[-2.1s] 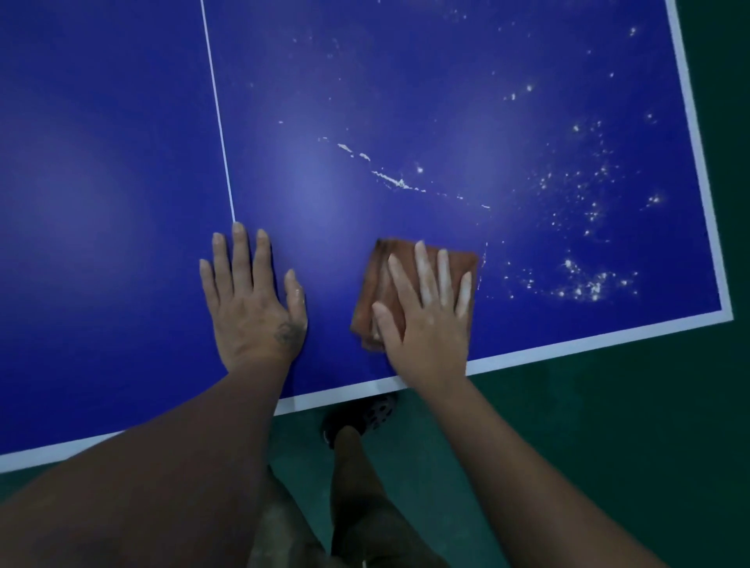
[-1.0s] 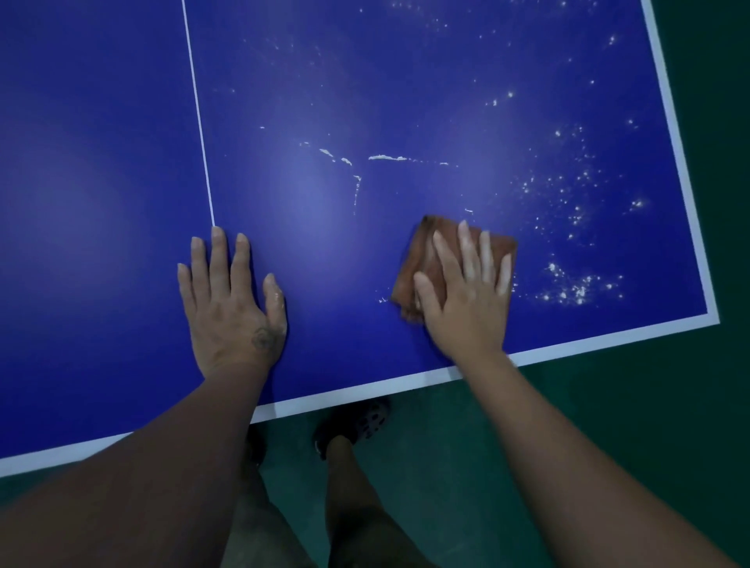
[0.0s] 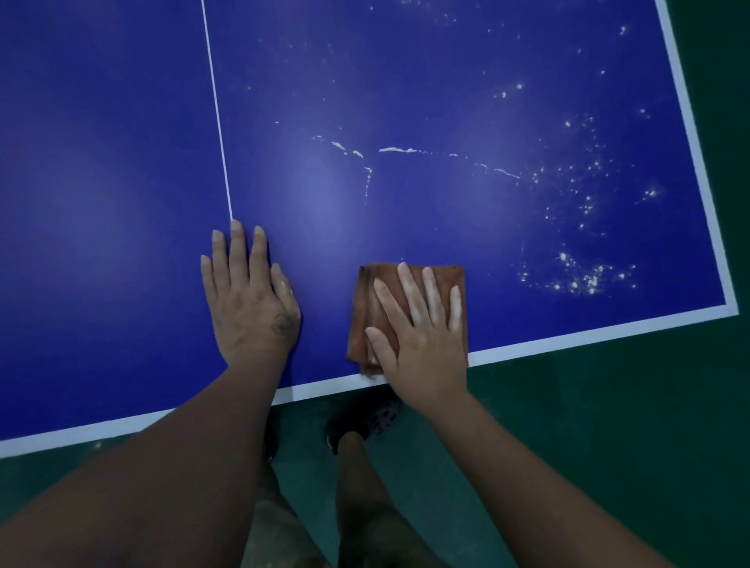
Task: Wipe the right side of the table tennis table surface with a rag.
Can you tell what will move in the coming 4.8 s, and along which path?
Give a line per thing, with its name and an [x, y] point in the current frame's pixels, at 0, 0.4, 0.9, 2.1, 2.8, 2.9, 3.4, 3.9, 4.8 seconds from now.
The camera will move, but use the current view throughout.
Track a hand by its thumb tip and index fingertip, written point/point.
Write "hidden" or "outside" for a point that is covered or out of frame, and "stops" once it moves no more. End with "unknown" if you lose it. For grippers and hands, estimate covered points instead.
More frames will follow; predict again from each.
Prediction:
folded brown rag: [409, 319] [382, 207] [407, 269] [530, 213] [570, 222] [566, 225] [605, 251] [542, 291] [437, 217]
left hand: [268, 264]/[245, 228] [264, 265]/[246, 228] [263, 264]/[246, 228] [381, 255]/[353, 218] [382, 254]/[352, 218] [380, 254]/[350, 219] [381, 254]/[352, 218] [383, 252]/[354, 216] [354, 255]/[312, 228]
right hand: [376, 323]/[386, 281] [348, 212]/[364, 170] [374, 272]/[387, 230] [499, 208]/[518, 175] [545, 218]/[561, 187] [539, 220]/[557, 189] [577, 250]/[593, 217] [510, 297]/[520, 257] [410, 233]/[404, 190]

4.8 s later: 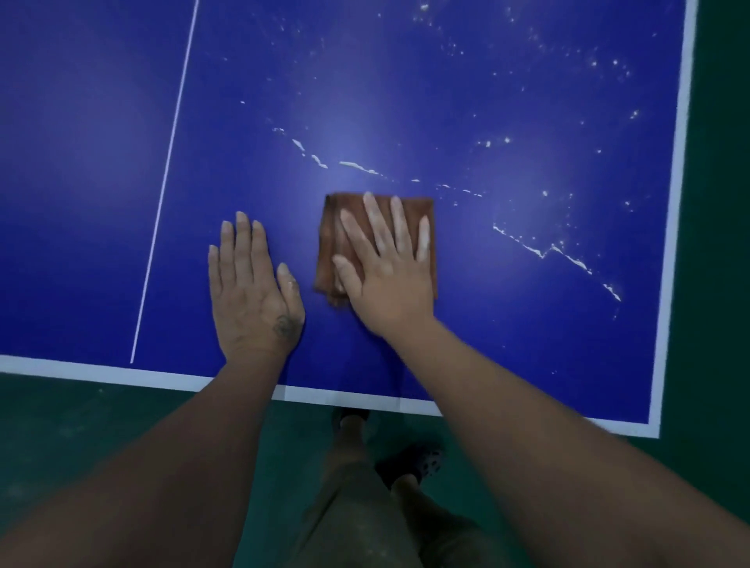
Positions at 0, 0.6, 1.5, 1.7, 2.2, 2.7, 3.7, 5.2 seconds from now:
folded brown rag: [377, 248] [441, 340] [558, 366] [581, 298] [571, 366] [543, 252] [618, 389] [639, 267]
left hand: [276, 262]/[241, 222] [277, 260]/[246, 225] [442, 317]/[406, 282] [442, 316]/[407, 281] [441, 317]/[408, 281] [436, 318]/[406, 281] [491, 321]/[438, 298] [500, 316]/[453, 294]
right hand: [343, 256]/[353, 212] [412, 342]/[423, 302] [528, 364]/[540, 327] [552, 299]/[564, 261] [542, 365]/[558, 328] [516, 253]/[531, 216] [589, 393]/[599, 353] [617, 285]/[606, 243]

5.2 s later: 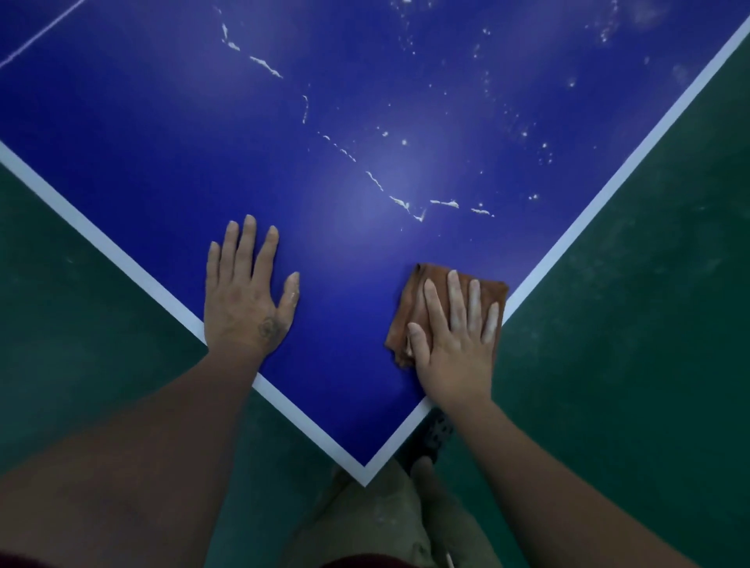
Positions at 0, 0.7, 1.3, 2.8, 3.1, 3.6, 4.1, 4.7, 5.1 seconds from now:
folded brown rag: [448, 320] [435, 256] [371, 148] [342, 109] [273, 143] [331, 102] [275, 46] [242, 10] [189, 37]
left hand: [290, 271]/[261, 226] [289, 248]/[245, 222] [285, 249]/[246, 224] [269, 252]/[236, 233] [268, 252]/[236, 232] [248, 232]/[196, 226] [241, 213]/[188, 212] stops
right hand: [418, 322]/[436, 284] [410, 267]/[416, 224] [347, 164]/[350, 119] [324, 129]/[317, 86] [255, 168]/[236, 129] [316, 123]/[298, 80] [260, 72]/[238, 31] [225, 36]/outside [173, 69]/[145, 32]

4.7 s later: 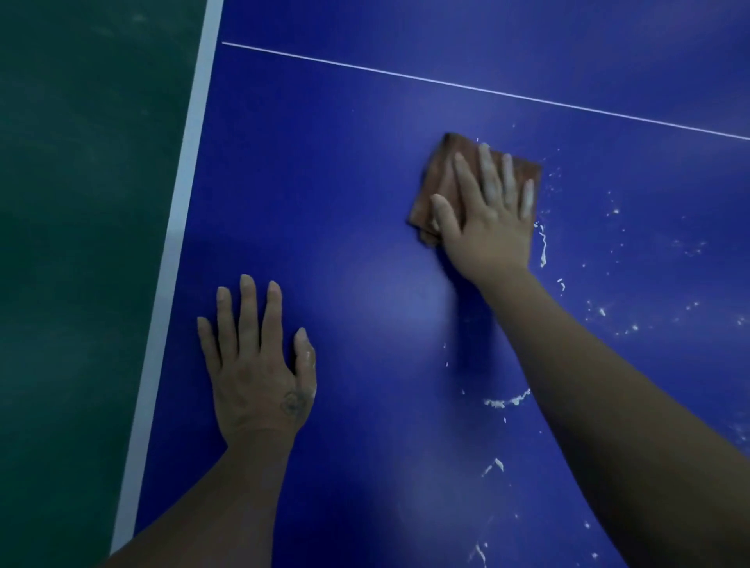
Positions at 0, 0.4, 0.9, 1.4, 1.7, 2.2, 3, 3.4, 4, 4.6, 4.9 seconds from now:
folded brown rag: [473, 196] [414, 171] [586, 185] [441, 179] [365, 152] [465, 101] [543, 179] [424, 225] [581, 269] [462, 300] [394, 284]
left hand: [293, 330]/[260, 286] [294, 331]/[260, 285] [293, 332]/[258, 289] [294, 332]/[259, 287] [292, 332]/[258, 288] [291, 333]/[258, 289] [292, 333]/[257, 288] [294, 330]/[260, 284] [292, 335]/[260, 290] [301, 391]/[268, 344] [302, 390]/[269, 343]
right hand: [440, 198]/[462, 158] [376, 180]/[390, 135] [556, 172]/[589, 153] [405, 182]/[431, 142] [323, 167]/[331, 116] [429, 110]/[441, 68] [513, 167]/[552, 148] [389, 237]/[400, 185] [548, 259]/[588, 230] [425, 314]/[433, 256] [359, 306]/[358, 246]

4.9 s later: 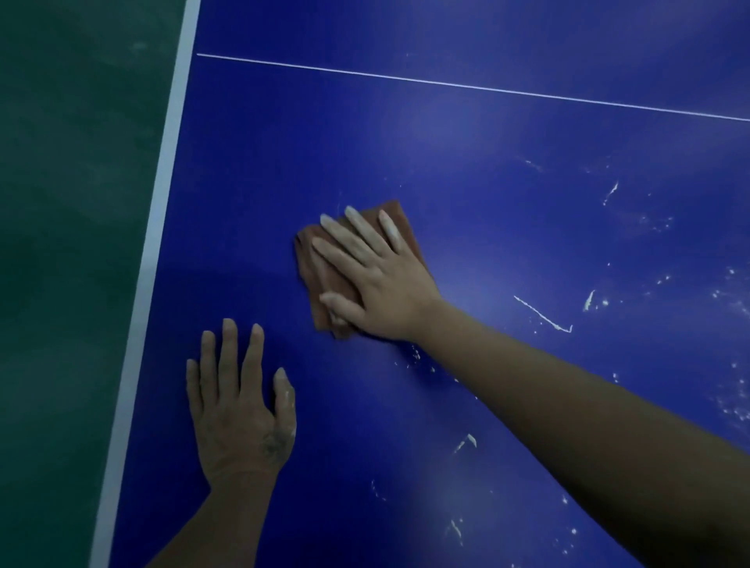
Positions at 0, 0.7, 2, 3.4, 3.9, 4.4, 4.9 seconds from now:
folded brown rag: [362, 268] [501, 235] [329, 280] [509, 375] [466, 454] [388, 466] [469, 508]
left hand: [275, 370]/[244, 327] [274, 370]/[244, 328] [251, 374]/[232, 335] [254, 460]/[239, 410] [250, 463]/[237, 415] [249, 469]/[237, 420] [248, 532]/[233, 480]
right hand: [328, 289]/[326, 233] [466, 227]/[501, 195] [300, 309]/[290, 252] [476, 365]/[513, 329] [429, 450]/[444, 393] [347, 466]/[377, 412] [437, 488]/[488, 459]

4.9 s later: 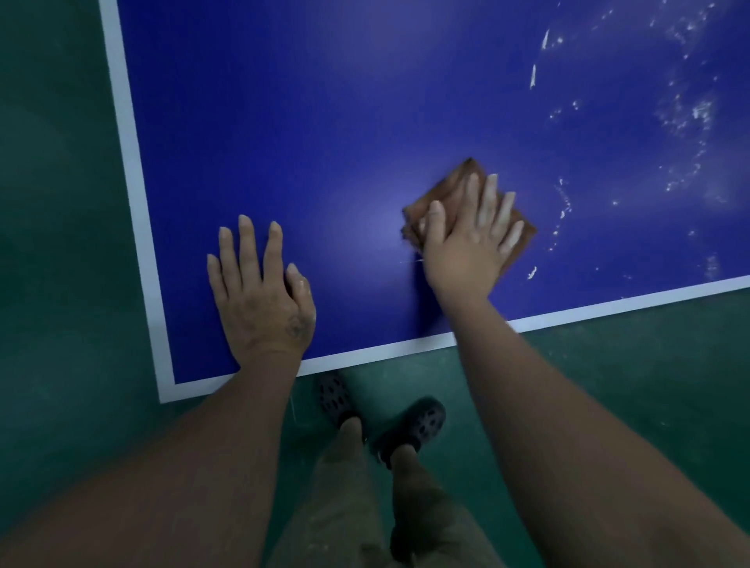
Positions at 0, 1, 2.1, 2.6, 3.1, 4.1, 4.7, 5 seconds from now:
folded brown rag: [469, 220] [443, 319] [600, 261] [519, 229] [538, 240] [483, 175] [525, 182] [511, 114]
left hand: [285, 263]/[259, 222] [284, 263]/[260, 222] [434, 237]/[405, 201] [423, 238]/[403, 204] [417, 240]/[391, 207] [416, 241]/[389, 209] [415, 237]/[389, 210] [422, 163]/[395, 136]
right hand: [439, 205]/[478, 178] [409, 327]/[417, 276] [574, 263]/[587, 218] [489, 242]/[491, 194] [505, 252]/[501, 207] [453, 188]/[448, 144] [495, 193]/[507, 149] [485, 129]/[487, 84]

